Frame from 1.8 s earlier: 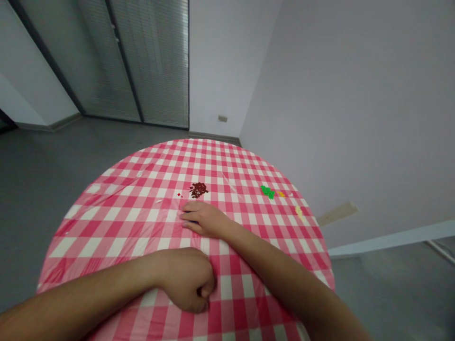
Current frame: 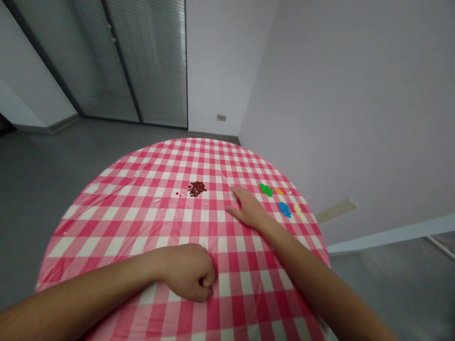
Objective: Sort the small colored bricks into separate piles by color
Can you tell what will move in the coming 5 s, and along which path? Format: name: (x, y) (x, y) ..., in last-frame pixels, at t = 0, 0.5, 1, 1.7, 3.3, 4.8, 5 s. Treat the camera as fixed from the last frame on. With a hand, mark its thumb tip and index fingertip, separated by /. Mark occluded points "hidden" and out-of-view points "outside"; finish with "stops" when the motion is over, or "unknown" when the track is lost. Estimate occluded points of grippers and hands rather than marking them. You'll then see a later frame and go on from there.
bunch of brown bricks: (197, 189) (193, 188) hidden hidden (267, 207) stops
left hand: (204, 295)/(194, 289) (204, 293)/(193, 285) (205, 291)/(194, 285) (206, 289)/(195, 284) (203, 289)/(195, 286) (189, 233)/(175, 238) (180, 222)/(181, 224)
right hand: (227, 207)/(227, 188) (184, 195)/(185, 179) unknown

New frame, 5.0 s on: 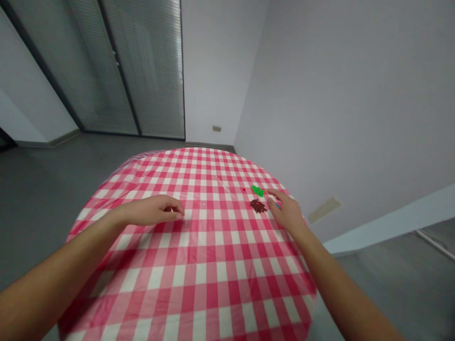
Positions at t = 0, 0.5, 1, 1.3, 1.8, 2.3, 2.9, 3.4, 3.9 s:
left hand: (182, 216)/(182, 220) (186, 219)/(190, 201) (187, 228)/(188, 203) (187, 240)/(192, 215) unknown
right hand: (270, 198)/(266, 191) (255, 223)/(249, 218) (235, 251)/(231, 226) (233, 253)/(228, 229) unknown

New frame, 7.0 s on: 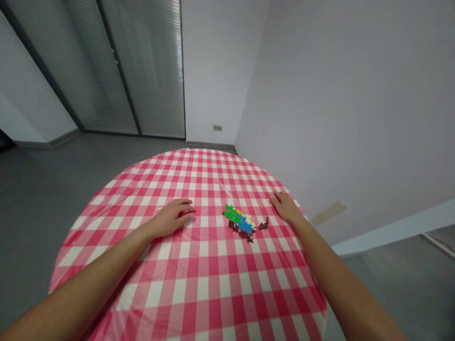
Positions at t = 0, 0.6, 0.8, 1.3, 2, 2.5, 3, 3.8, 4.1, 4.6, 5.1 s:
bunch of brown bricks: (242, 233) (239, 231) (245, 236) (241, 235) (215, 222) (205, 222) (194, 222) hidden hidden hidden hidden
bunch of blue bricks: (245, 225) (241, 220) (243, 228) (241, 227) (221, 214) (175, 216) (188, 216) hidden hidden hidden hidden
bunch of green bricks: (232, 214) (231, 213) (233, 214) (231, 213) (216, 206) (172, 211) (178, 206) hidden hidden hidden hidden
left hand: (194, 214)/(196, 211) (194, 214)/(196, 211) (194, 214)/(196, 211) (195, 214)/(196, 211) (175, 193)/(176, 196) (173, 187)/(177, 186) (187, 208)/(189, 191) (160, 225)/(175, 207) (150, 222)/(152, 215) (160, 223)/(160, 217) (157, 201)/(154, 205)

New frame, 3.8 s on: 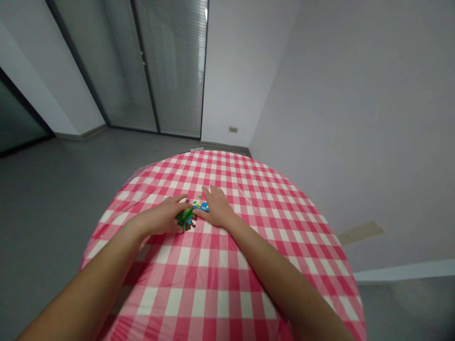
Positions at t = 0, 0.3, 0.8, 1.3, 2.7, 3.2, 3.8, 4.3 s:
pile of mixed-color bricks: (192, 214) (185, 219) (195, 218) (192, 216) (188, 220) (184, 221) stops
left hand: (178, 228)/(193, 210) (170, 224)/(171, 217) (179, 225)/(179, 219) (178, 203)/(174, 207) (177, 230)/(175, 223) (168, 229)/(163, 222) (173, 204)/(161, 210) (167, 233)/(164, 226)
right hand: (193, 211)/(203, 188) (181, 204)/(185, 192) (199, 218)/(197, 203) (193, 200)/(199, 185) (187, 209)/(192, 191) (184, 249)/(186, 208) (180, 196)/(181, 197) (181, 226)/(182, 220)

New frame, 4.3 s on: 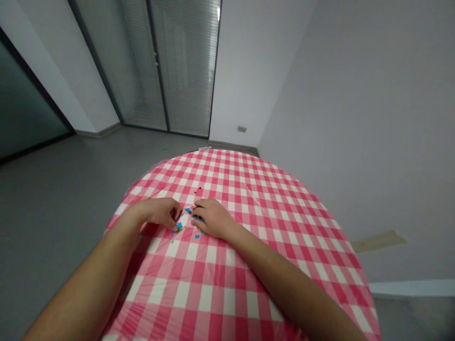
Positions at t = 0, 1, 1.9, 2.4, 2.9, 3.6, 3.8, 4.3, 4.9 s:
pile of mixed-color bricks: (191, 217) (190, 203) (196, 205) (186, 209) (204, 212) (206, 205) (209, 202) (194, 207) (196, 209)
left hand: (177, 229)/(173, 222) (170, 223)/(167, 218) (188, 197)/(183, 198) (179, 191)/(176, 191) (182, 193)/(183, 192) (197, 200)/(195, 193) (201, 202)/(201, 194) (175, 204)/(177, 197) (182, 205)/(184, 198)
right hand: (190, 223)/(191, 217) (180, 205)/(184, 196) (194, 211)/(204, 187) (176, 216)/(177, 207) (161, 241)/(168, 232) (206, 223)/(214, 194) (209, 205)/(217, 187) (186, 192)/(186, 192) (196, 226)/(202, 196)

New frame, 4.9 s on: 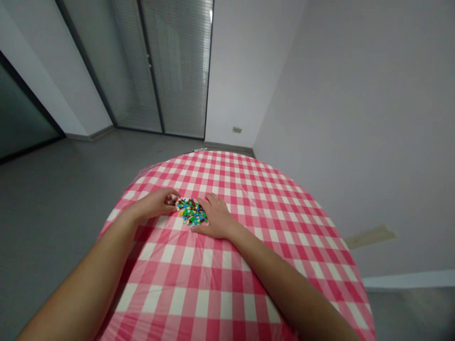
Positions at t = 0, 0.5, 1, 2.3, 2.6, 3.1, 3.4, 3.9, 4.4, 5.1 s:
pile of mixed-color bricks: (192, 212) (187, 210) (180, 222) (180, 226) (173, 213) (184, 214) (181, 217) (166, 220) (185, 214) (175, 217)
left hand: (177, 208)/(180, 201) (182, 195)/(182, 198) (175, 195)/(174, 196) (169, 189)/(165, 199) (174, 197)/(171, 202) (187, 210)/(187, 210) (171, 183)/(173, 191) (162, 176)/(167, 188) (183, 200)/(179, 208) (174, 187)/(176, 191)
right hand: (192, 229)/(197, 198) (185, 196)/(192, 187) (174, 233)/(171, 221) (170, 249)/(170, 215) (171, 214)/(180, 191) (193, 211)/(198, 191) (175, 199)/(179, 188) (158, 224)/(163, 220) (183, 232)/(191, 198) (163, 233)/(170, 205)

